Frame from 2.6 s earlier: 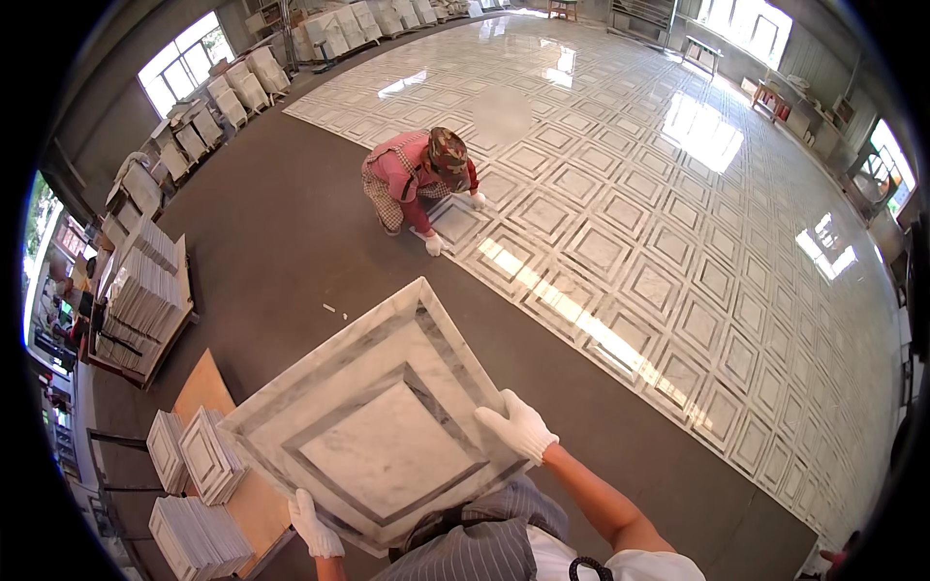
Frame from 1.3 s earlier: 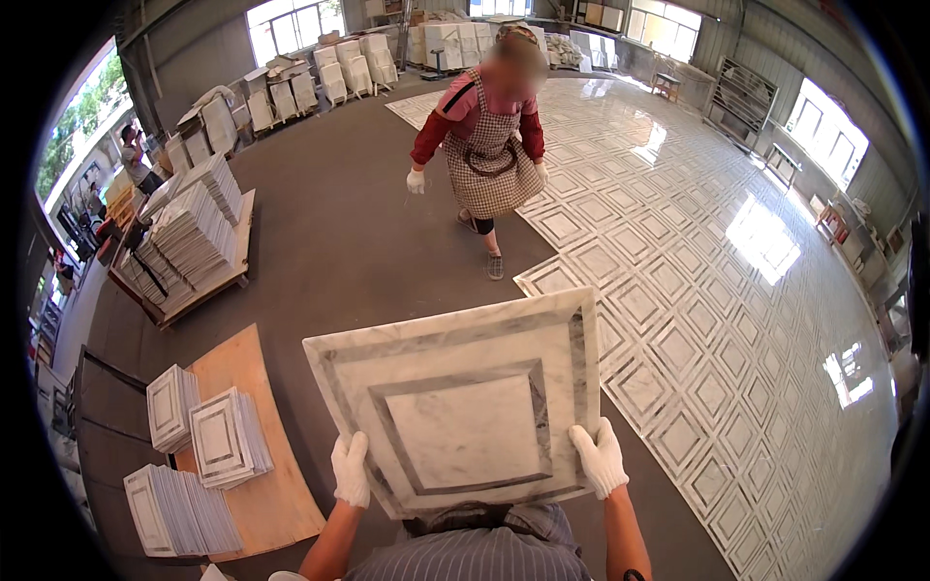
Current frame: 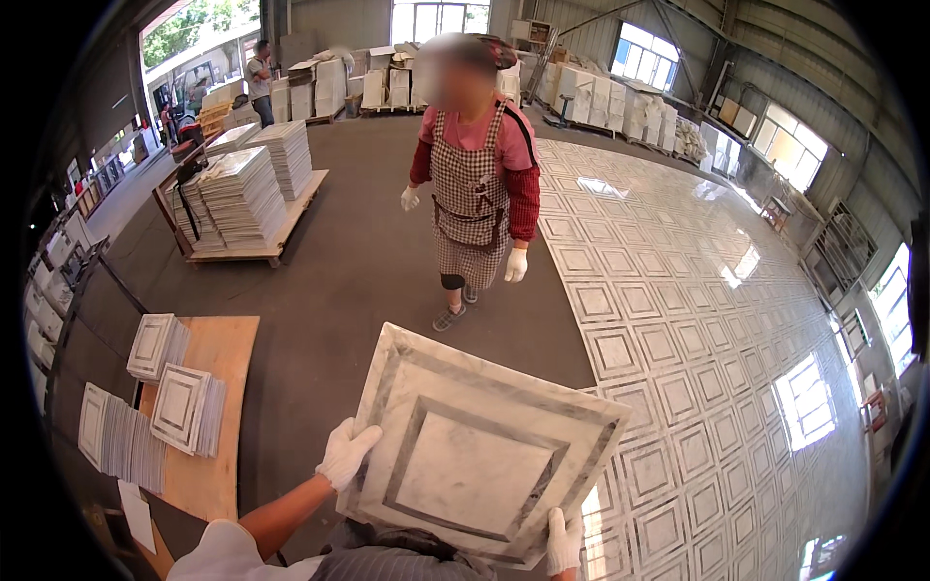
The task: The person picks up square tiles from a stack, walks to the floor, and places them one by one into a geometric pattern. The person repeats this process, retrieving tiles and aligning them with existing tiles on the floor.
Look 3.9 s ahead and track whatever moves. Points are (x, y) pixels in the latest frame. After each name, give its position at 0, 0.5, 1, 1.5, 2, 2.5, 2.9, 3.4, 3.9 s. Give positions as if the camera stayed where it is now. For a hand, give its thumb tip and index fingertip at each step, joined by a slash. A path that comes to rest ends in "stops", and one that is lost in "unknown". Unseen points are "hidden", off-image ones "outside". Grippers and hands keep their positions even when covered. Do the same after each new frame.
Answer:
white marble tile with gray square borders: (477, 462) (510, 368) (544, 338) (600, 300) (614, 297) (585, 300) (554, 337) (556, 353) (555, 361)
left hand: (377, 431)/(373, 436) (440, 315)/(437, 321) (500, 284)/(496, 289) (554, 248)/(550, 254) (601, 251)/(594, 257) (587, 264)/(577, 269) (549, 302)/(542, 306) (552, 321)/(546, 323) (552, 330)/(547, 332)
right hand: (557, 507)/(556, 505) (569, 428)/(568, 434) (579, 401)/(578, 414) (633, 342)/(629, 364) (629, 350)/(626, 360) (587, 342)/(577, 352) (565, 370)/(555, 381) (566, 381)/(558, 391) (560, 388)/(554, 395)

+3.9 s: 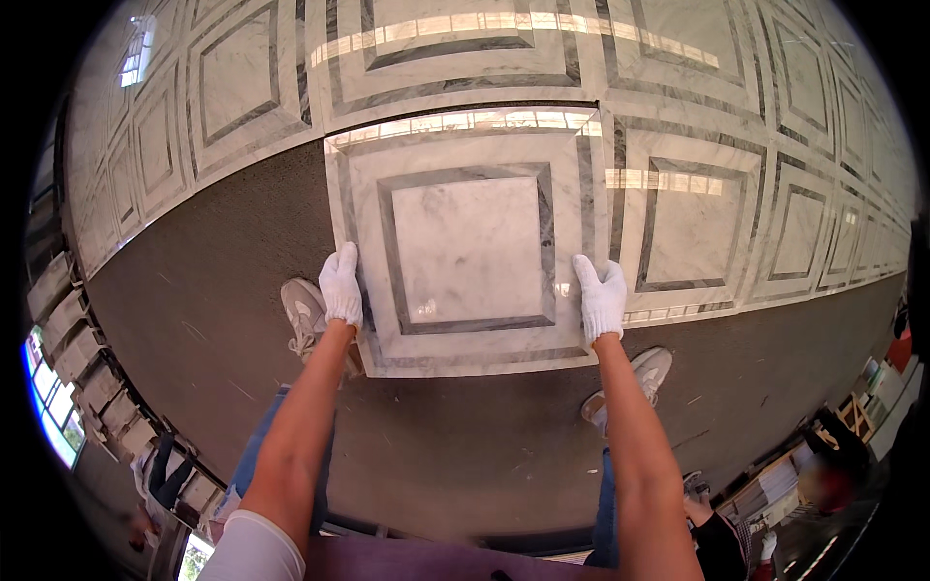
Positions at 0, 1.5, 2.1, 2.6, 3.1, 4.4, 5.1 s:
left hand: (349, 246)/(357, 251) (356, 231)/(352, 244) (351, 233)/(340, 247) (364, 236)/(352, 250) (364, 226)/(342, 215) (400, 337)/(408, 343) (404, 337)/(414, 341)
right hand: (578, 258)/(589, 267) (612, 225)/(632, 176) (602, 220)/(624, 176) (609, 220)/(627, 174) (609, 223)/(628, 174) (567, 318)/(564, 329) (570, 312)/(566, 327)

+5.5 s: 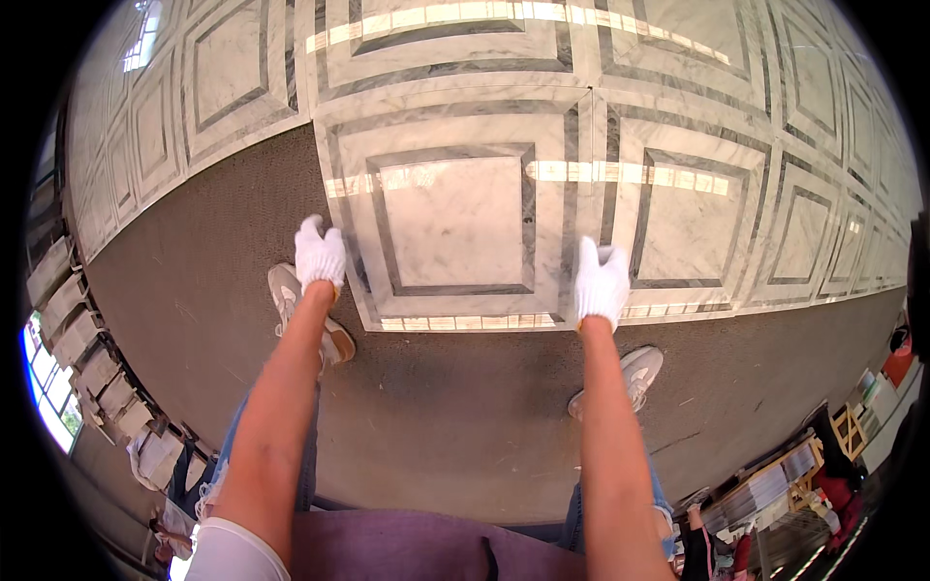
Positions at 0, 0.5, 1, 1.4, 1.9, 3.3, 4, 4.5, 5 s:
left hand: (330, 229)/(316, 218) (328, 206)/(326, 191) (331, 213)/(329, 192) (327, 189)/(321, 179) (327, 179)/(332, 172) (333, 169)/(333, 162) (336, 165)/(335, 160) (344, 168)/(331, 170) (325, 298)/(309, 275)
right hand: (587, 241)/(599, 259) (616, 181)/(635, 183) (618, 186)/(636, 188) (625, 193)/(640, 192) (623, 193)/(639, 189) (583, 172)/(640, 177) (593, 174)/(640, 177) (590, 178)/(641, 177) (621, 294)/(630, 290)

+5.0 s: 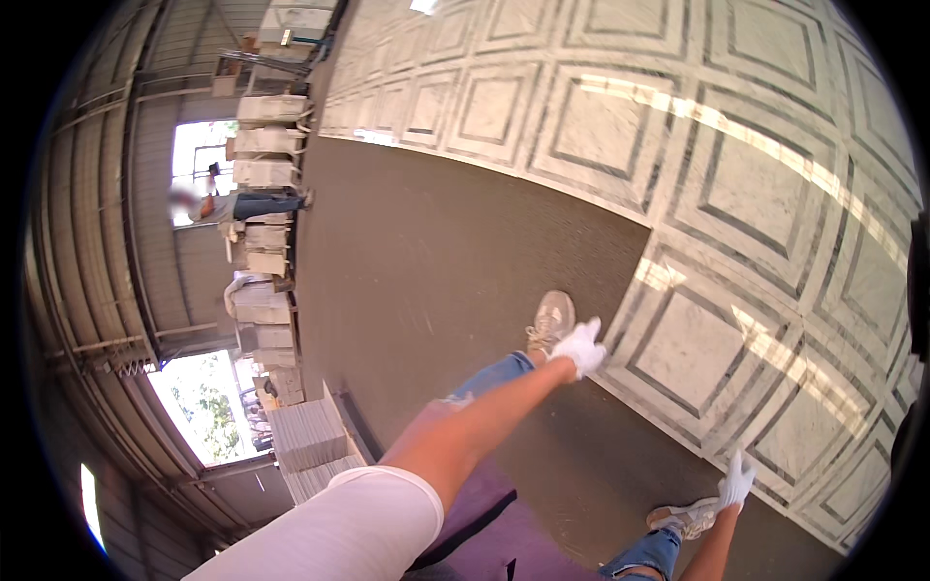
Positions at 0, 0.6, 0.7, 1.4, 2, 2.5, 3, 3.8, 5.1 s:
left hand: (601, 345)/(593, 322) (349, 547)/(355, 522) (352, 567)/(365, 547) (334, 459)/(361, 446) outside unknown
right hand: (736, 453)/(741, 456) outside outside outside outside unknown

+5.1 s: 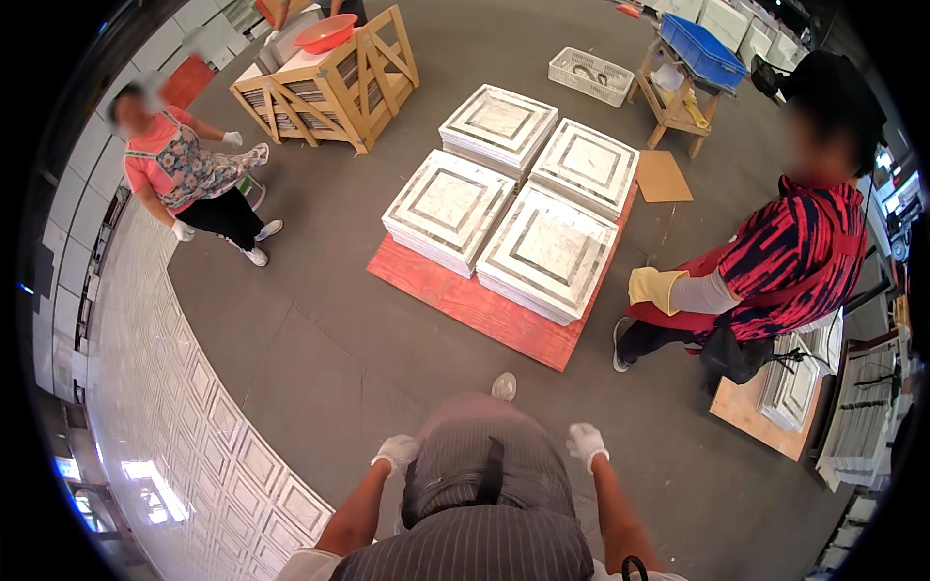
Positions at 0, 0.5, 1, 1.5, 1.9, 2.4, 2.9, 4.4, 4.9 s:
white marble tile with gray square borders: (548, 245) (548, 245) (552, 246) (551, 248) (554, 240) (552, 242) (558, 225) (557, 174) (561, 177)
left hand: (413, 443)/(416, 445) (437, 346)/(435, 346) (485, 275)/(474, 261) (488, 274)/(477, 277) (486, 259)/(476, 271) (495, 252)/(482, 268) (493, 232)/(487, 246) (518, 143)/(519, 161) (530, 149)/(521, 169)
right hand: (574, 428)/(569, 431) (565, 349)/(571, 350) (577, 320)/(590, 331) (574, 319)/(578, 327) (578, 310)/(580, 316) (590, 310)/(588, 315) (614, 282)/(610, 290) (564, 159)/(572, 173) (563, 167)/(571, 178)

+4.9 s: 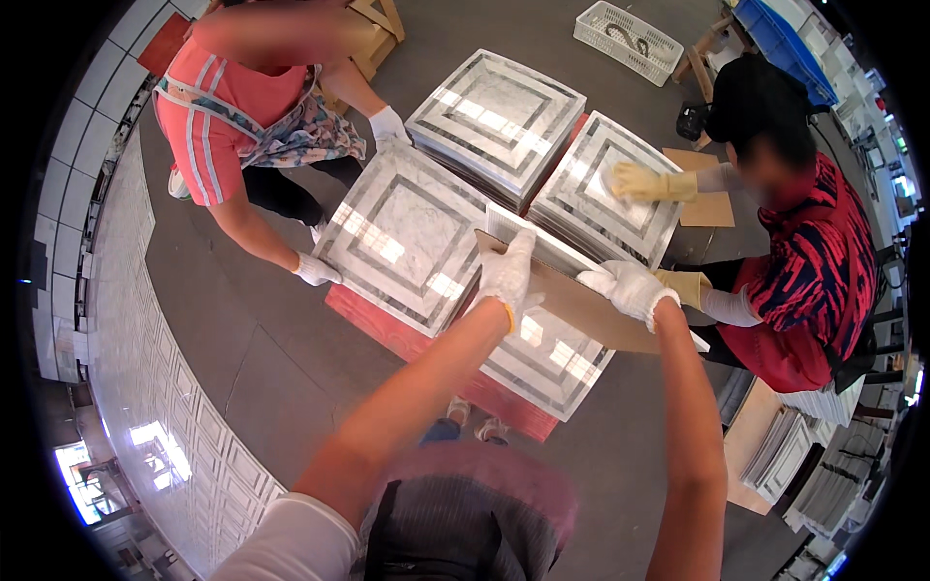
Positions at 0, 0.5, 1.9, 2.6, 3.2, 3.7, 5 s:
white marble tile with gray square borders: (578, 266) (580, 256) (567, 275) (577, 291) (562, 328) (548, 336) (529, 464)
brown cardboard sheet: (578, 308) (579, 301) outside (530, 33) stops
left hand: (529, 233)/(512, 249) (577, 268)/(576, 268) (497, 34)/outside (521, 253)/(505, 235) (488, 289)/(463, 241) (473, 282)/(483, 286) (384, 450)/(400, 421)
right hand: (584, 276)/(595, 276) (595, 284)/(605, 273) (584, 289)/(587, 276) (594, 296)/(601, 276) (671, 376)/(634, 366) (647, 379)/(625, 369) (610, 519)/(614, 515)

